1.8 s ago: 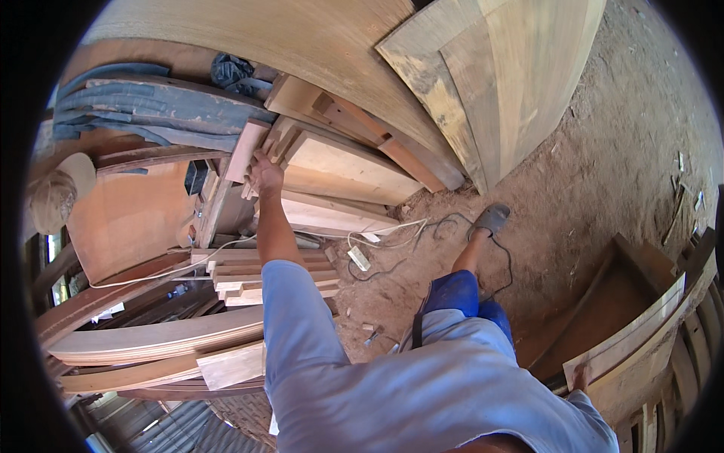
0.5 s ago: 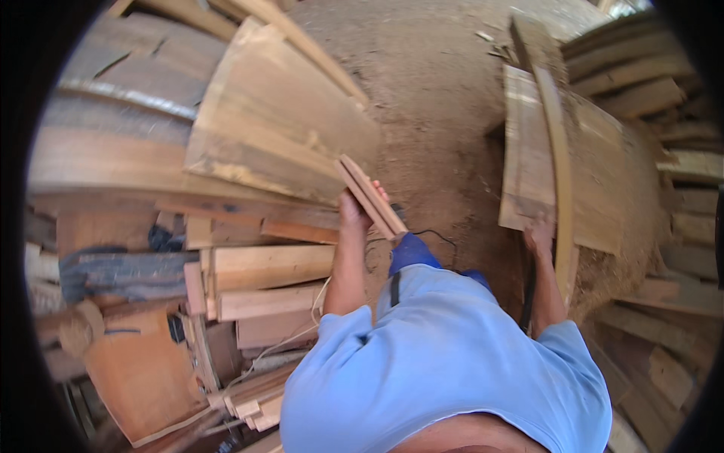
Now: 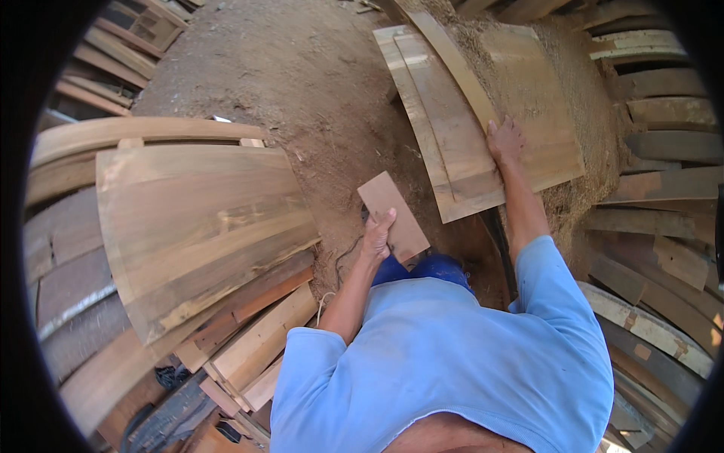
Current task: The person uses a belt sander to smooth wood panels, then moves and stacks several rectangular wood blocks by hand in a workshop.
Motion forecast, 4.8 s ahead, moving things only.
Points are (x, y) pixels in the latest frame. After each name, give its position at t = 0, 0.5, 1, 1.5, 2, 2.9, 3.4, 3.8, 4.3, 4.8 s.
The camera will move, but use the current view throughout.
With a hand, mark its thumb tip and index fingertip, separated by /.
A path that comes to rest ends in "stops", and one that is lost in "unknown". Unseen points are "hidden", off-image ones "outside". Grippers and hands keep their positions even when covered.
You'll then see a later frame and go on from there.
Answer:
small grooved rectangular wood block: (394, 216) (413, 190) (368, 75) (373, 94) (417, 229) (362, 68) (424, 219) (352, 243) (320, 306) (245, 375)
left hand: (394, 210)/(392, 201) (418, 184)/(409, 175) (370, 63)/(364, 67) (377, 82)/(372, 84) (423, 230)/(417, 222) (366, 55)/(361, 58) (430, 216)/(418, 208) (346, 232)/(346, 229) (303, 308)/(308, 300) (241, 383)/(241, 375)
right hand: (493, 123)/(511, 117) (490, 129)/(505, 124) (490, 137)/(505, 129) (489, 136)/(505, 128) (488, 132)/(504, 125) (490, 137)/(505, 128) (491, 129)/(507, 123) (456, 172)/(466, 150) (466, 211)/(468, 179) (459, 201)/(476, 175)

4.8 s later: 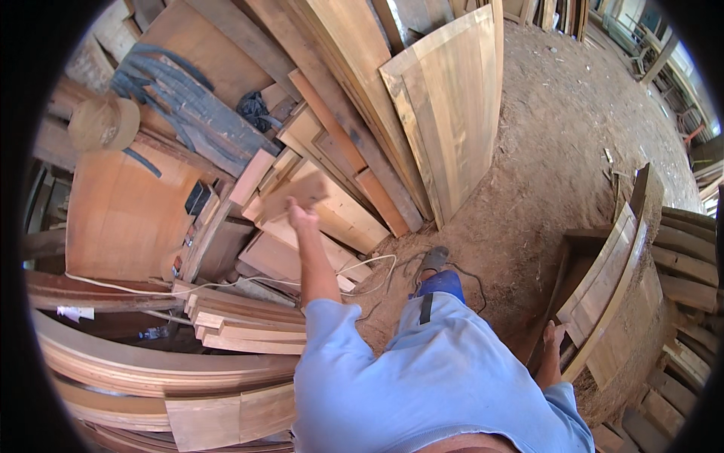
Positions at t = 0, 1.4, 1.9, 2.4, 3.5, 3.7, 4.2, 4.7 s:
left hand: (285, 196)/(290, 192) (530, 316)/(550, 318) (599, 218)/(610, 233) (620, 258)/(632, 255) (592, 337)/(609, 343) (594, 336)/(611, 342) (597, 335)/(612, 340) (598, 317)/(613, 327)
right hand: (549, 323)/(568, 323) (463, 371)/(459, 369) (475, 330)/(476, 329) (471, 308)/(462, 305) (419, 278)/(410, 277) (419, 279)/(410, 279) (415, 286)/(408, 285) (445, 325)/(442, 337)

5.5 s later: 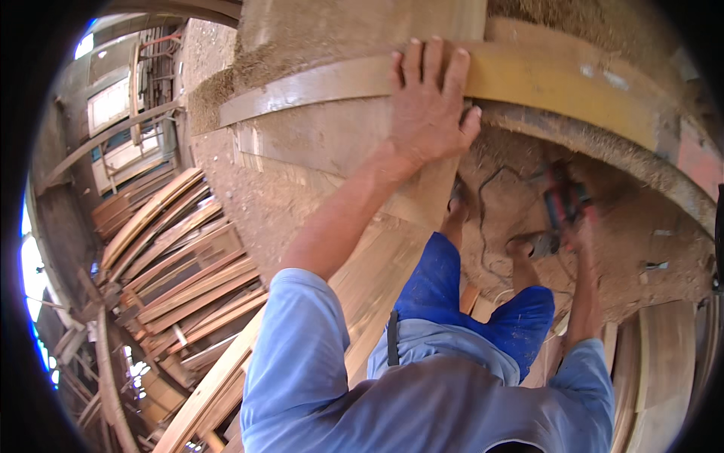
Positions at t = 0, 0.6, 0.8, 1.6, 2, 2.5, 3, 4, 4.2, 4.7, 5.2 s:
red corded electric planer / sander: (567, 202) (458, 227) (457, 218) (431, 261) (423, 247) (435, 217) (379, 196) (301, 171) (288, 170) (261, 164) (234, 164)
left hand: (473, 110)/(461, 53) (368, 200)/(365, 172) (318, 195)/(303, 175) (440, 279)/(441, 260) (436, 263)/(427, 247) (452, 239)/(438, 227) (403, 219)/(388, 209) (324, 189)/(322, 183) (312, 186)/(310, 180) (277, 177)/(278, 171) (249, 173)/(253, 170)
right hand: (564, 217)/(572, 199) (456, 243)/(462, 215) (453, 237)/(458, 203) (424, 297)/(436, 271) (419, 278)/(435, 274) (432, 263)/(457, 250) (370, 236)/(400, 228) (281, 199)/(308, 190) (265, 197)/(293, 190) (243, 184)/(267, 175) (220, 181)/(238, 174)

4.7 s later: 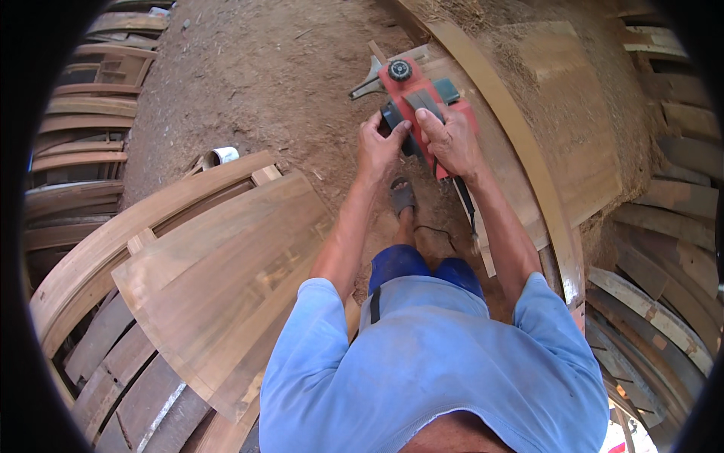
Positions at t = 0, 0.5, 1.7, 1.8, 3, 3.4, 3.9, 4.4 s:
red corded electric planer / sander: (420, 102) (389, 57) (456, 256) (458, 261) (495, 297) (484, 279) (418, 221) (408, 172)
left hand: (408, 123)/(402, 113) (378, 77)/(372, 73) (432, 135)/(432, 137) (432, 136)/(432, 139) (413, 123)/(414, 127) (440, 138)/(431, 145) (388, 203)/(380, 201) (399, 197)/(376, 182)
right hand: (420, 111)/(424, 124) (383, 61)/(391, 76) (451, 256)/(461, 245) (456, 258)/(466, 247) (496, 286)/(494, 288) (474, 279)/(483, 267) (411, 234)/(418, 221) (412, 196)/(411, 201)

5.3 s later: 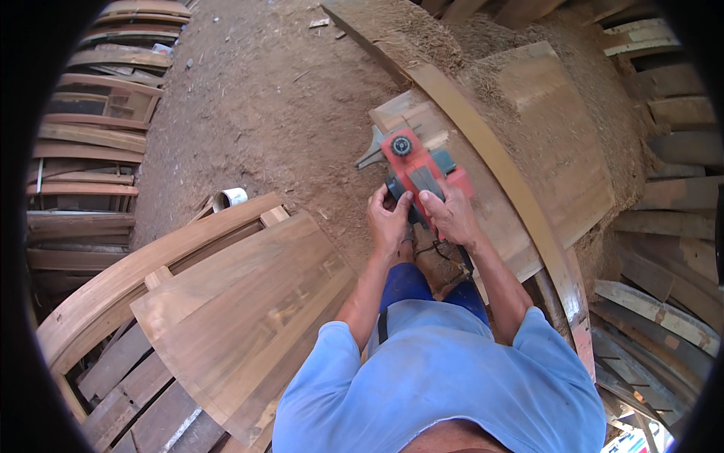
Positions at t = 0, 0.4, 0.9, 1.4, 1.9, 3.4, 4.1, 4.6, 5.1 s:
red corded electric planer / sander: (421, 176) (393, 127) (367, 189) (421, 251) (465, 304) (480, 304) hidden hidden hidden
left hand: (409, 193)/(398, 184) (382, 145)/(377, 141) (365, 211)/(354, 204) (405, 204)/(387, 175) (358, 115)/(347, 116) (407, 163)/(403, 158) (442, 299)/(439, 291) (348, 316)/(353, 317) (362, 357)/(369, 358)
right hand: (424, 193)/(431, 203) (391, 135)/(401, 149) (366, 214)/(375, 208) (406, 261)/(415, 257) (467, 294)/(470, 285) (477, 308)/(480, 306) (495, 258)/(512, 237) (489, 248)/(496, 225) (499, 236)/(504, 227)

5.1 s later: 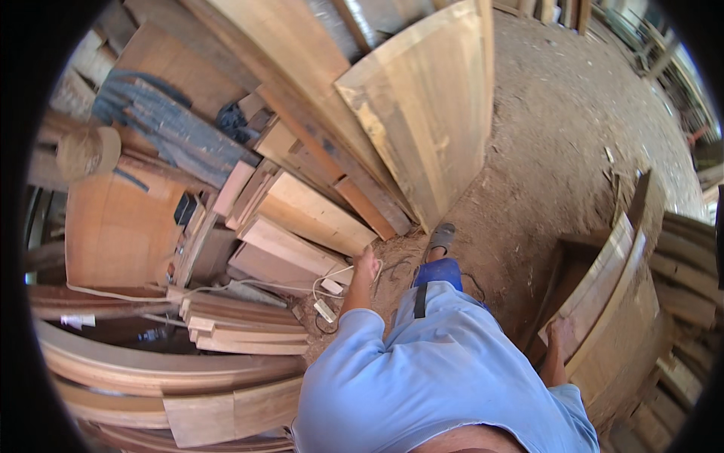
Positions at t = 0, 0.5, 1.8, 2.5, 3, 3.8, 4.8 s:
small grooved rectangular wood block: (251, 194) (244, 197) (422, 230) (545, 305) (580, 264) (572, 277) (515, 422)
left hand: (368, 244)/(371, 252) (256, 204)/(238, 194) (396, 221)/(403, 214) (534, 295)/(531, 287) (568, 257)/(563, 251) (562, 263)/(556, 261) (519, 387)/(536, 377)
right hand: (558, 321)/(560, 323) (558, 325)/(561, 329) (556, 319)/(557, 322) (579, 336)/(587, 342) (570, 342)/(581, 347) (575, 335)/(583, 342) (506, 412)/(495, 404)

